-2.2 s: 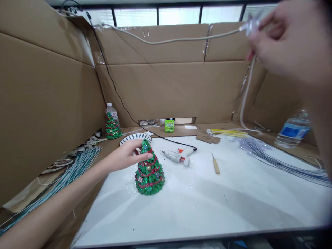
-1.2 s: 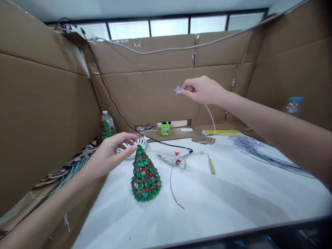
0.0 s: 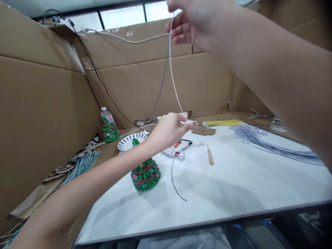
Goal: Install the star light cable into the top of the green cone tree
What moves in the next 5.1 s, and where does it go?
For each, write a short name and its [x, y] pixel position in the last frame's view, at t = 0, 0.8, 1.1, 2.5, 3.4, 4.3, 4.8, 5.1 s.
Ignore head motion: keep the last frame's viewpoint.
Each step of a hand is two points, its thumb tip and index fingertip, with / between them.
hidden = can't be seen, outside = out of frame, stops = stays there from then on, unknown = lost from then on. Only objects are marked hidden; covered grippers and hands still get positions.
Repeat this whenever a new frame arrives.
star light cable: [171, 68] [178, 72] [190, 80] [199, 124] [267, 77] [233, 110] [201, 86] [192, 94]
star light cable: [172, 170] [172, 170] [172, 170] [189, 180] outside hidden hidden hidden
left hand: [193, 124]/[188, 129] [197, 120]/[199, 113] [193, 118]/[195, 112] [195, 120]/[189, 116] [174, 110]/[169, 107] [141, 110]/[139, 112] [132, 128]/[134, 130] [122, 134]/[125, 134]
right hand: [171, 10]/[172, 12] [179, 28]/[182, 27] [187, 52]/[188, 53] [206, 148]/[201, 143] [300, 34]/[298, 32] [230, 108]/[233, 109] [172, 94]/[174, 95] [161, 104]/[165, 102]

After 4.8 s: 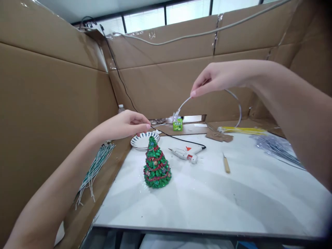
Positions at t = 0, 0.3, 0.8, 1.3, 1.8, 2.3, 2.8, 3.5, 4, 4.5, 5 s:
star light cable: [226, 90] [215, 97] [190, 101] [182, 100] [177, 101] [194, 95] [196, 98] [196, 97] [196, 98] [195, 98] [163, 105]
left hand: [152, 127]/[152, 129] [143, 131]/[144, 131] [144, 130]/[145, 129] [149, 123]/[152, 122] [151, 132]/[153, 137] [146, 138]/[151, 127] [155, 143]/[156, 134] [151, 138]/[155, 135] [152, 137]/[154, 134] [150, 131]/[152, 132] [133, 117]/[136, 119]
right hand: [193, 97]/[194, 97] [180, 105]/[184, 104] [170, 72]/[173, 80] [174, 68]/[173, 76] [175, 61]/[174, 70] [199, 64]/[199, 71] [202, 73]/[203, 78] [202, 71]/[203, 77] [206, 74]/[205, 77] [204, 72]/[204, 77] [192, 81]/[192, 87]

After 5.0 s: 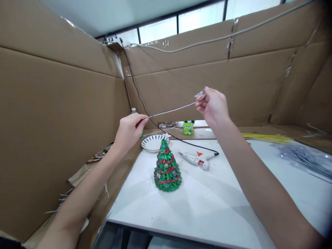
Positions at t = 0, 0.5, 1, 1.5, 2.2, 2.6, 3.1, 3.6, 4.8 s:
green cone Christmas tree with red garland: [167, 169] [167, 169] [167, 169] [167, 169] [167, 169] [167, 169] [167, 169] [167, 169] [165, 156]
star light cable: [175, 109] [172, 111] [173, 112] [176, 112] [196, 123] [199, 120] [199, 119] [202, 122] [221, 116]
left hand: [147, 120]/[149, 122] [143, 118]/[146, 119] [147, 122]/[149, 122] [154, 128]/[153, 132] [164, 134]/[160, 144] [162, 132]/[163, 129] [157, 128]/[159, 131] [163, 136]/[162, 126] [163, 166]/[168, 149]
right hand: [205, 86]/[206, 91] [200, 92]/[202, 95] [201, 91]/[203, 94] [204, 88]/[205, 91] [156, 129]/[160, 131] [161, 125]/[167, 130] [162, 126]/[162, 129] [165, 124]/[167, 128] [176, 117]/[177, 120]

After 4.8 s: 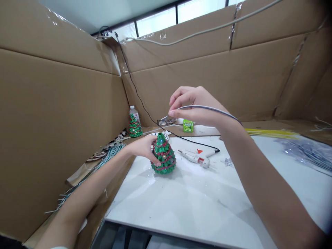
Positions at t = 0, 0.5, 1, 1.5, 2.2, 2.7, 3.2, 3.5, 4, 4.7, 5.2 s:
green cone Christmas tree with red garland: [163, 155] [146, 119] [144, 118] [147, 119] [147, 119] [150, 122] [148, 121] [147, 120] stops
star light cable: [220, 111] [224, 125] [213, 134] [207, 140] [207, 141] [207, 139] [206, 142] [208, 143] [210, 147] [209, 149] [212, 148]
left hand: [161, 165]/[166, 148] [153, 128]/[148, 111] [152, 126]/[145, 109] [153, 128]/[147, 110] [154, 128]/[149, 114] [156, 130]/[152, 115] [157, 131]/[151, 115] [156, 129]/[150, 112] [155, 128]/[148, 110] [156, 132]/[152, 114] [154, 131]/[149, 112]
right hand: [171, 114]/[173, 117] [170, 112]/[167, 119] [165, 115]/[162, 121] [166, 112]/[163, 117] [163, 109]/[162, 118] [165, 107]/[161, 115] [166, 107]/[159, 117] [167, 108]/[163, 118] [167, 108]/[166, 120] [167, 110]/[164, 121] [169, 111]/[167, 123]

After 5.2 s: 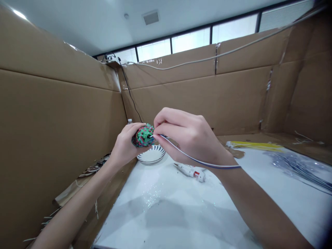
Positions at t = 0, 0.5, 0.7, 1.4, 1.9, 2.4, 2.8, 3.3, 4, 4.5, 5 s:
green cone Christmas tree with red garland: [144, 136] [143, 135] [144, 136] [145, 137] [144, 136] [143, 136] [144, 135] [145, 137] [146, 140] [151, 147] [151, 150]
star light cable: [201, 163] [202, 165] [202, 163] [203, 161] [203, 164] [204, 165] [204, 166] [203, 166] [204, 158] [200, 129] [200, 130]
left hand: [150, 145]/[147, 127] [151, 143]/[147, 127] [151, 144]/[147, 127] [151, 146]/[148, 128] [150, 144]/[147, 127] [151, 143]/[146, 127] [151, 143]/[146, 127] [150, 144]/[147, 128] [152, 148]/[150, 131] [156, 158]/[156, 139] [157, 159]/[156, 141]
right hand: [165, 130]/[162, 140] [162, 132]/[162, 142] [163, 129]/[162, 140] [165, 129]/[163, 138] [166, 131]/[165, 141] [167, 132]/[165, 141] [166, 131]/[165, 140] [165, 130]/[163, 139] [163, 134]/[161, 141] [160, 138]/[162, 138] [161, 132]/[163, 127]

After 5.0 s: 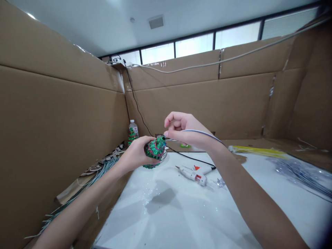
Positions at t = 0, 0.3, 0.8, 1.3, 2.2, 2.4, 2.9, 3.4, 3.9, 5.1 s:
green cone Christmas tree with red garland: [154, 151] [155, 155] [154, 156] [154, 157] [157, 163] [157, 163] [158, 166] [158, 167] [159, 168] [166, 179]
star light cable: [205, 133] [202, 132] [203, 131] [203, 137] [195, 122] [198, 121] [194, 124] [193, 125] [190, 124] [188, 131]
left hand: [159, 161]/[159, 142] [161, 164]/[160, 146] [160, 165]/[158, 150] [161, 168]/[158, 152] [163, 172]/[160, 158] [163, 173]/[159, 158] [164, 176]/[159, 161] [164, 177]/[160, 161] [165, 176]/[163, 161] [166, 187]/[166, 172]
right hand: [166, 134]/[167, 129] [163, 140]/[171, 136] [174, 131]/[168, 122] [171, 139]/[166, 128] [166, 124]/[165, 122] [169, 117]/[167, 123] [164, 131]/[162, 132] [162, 135]/[161, 131] [162, 132]/[161, 137] [165, 147]/[164, 149]

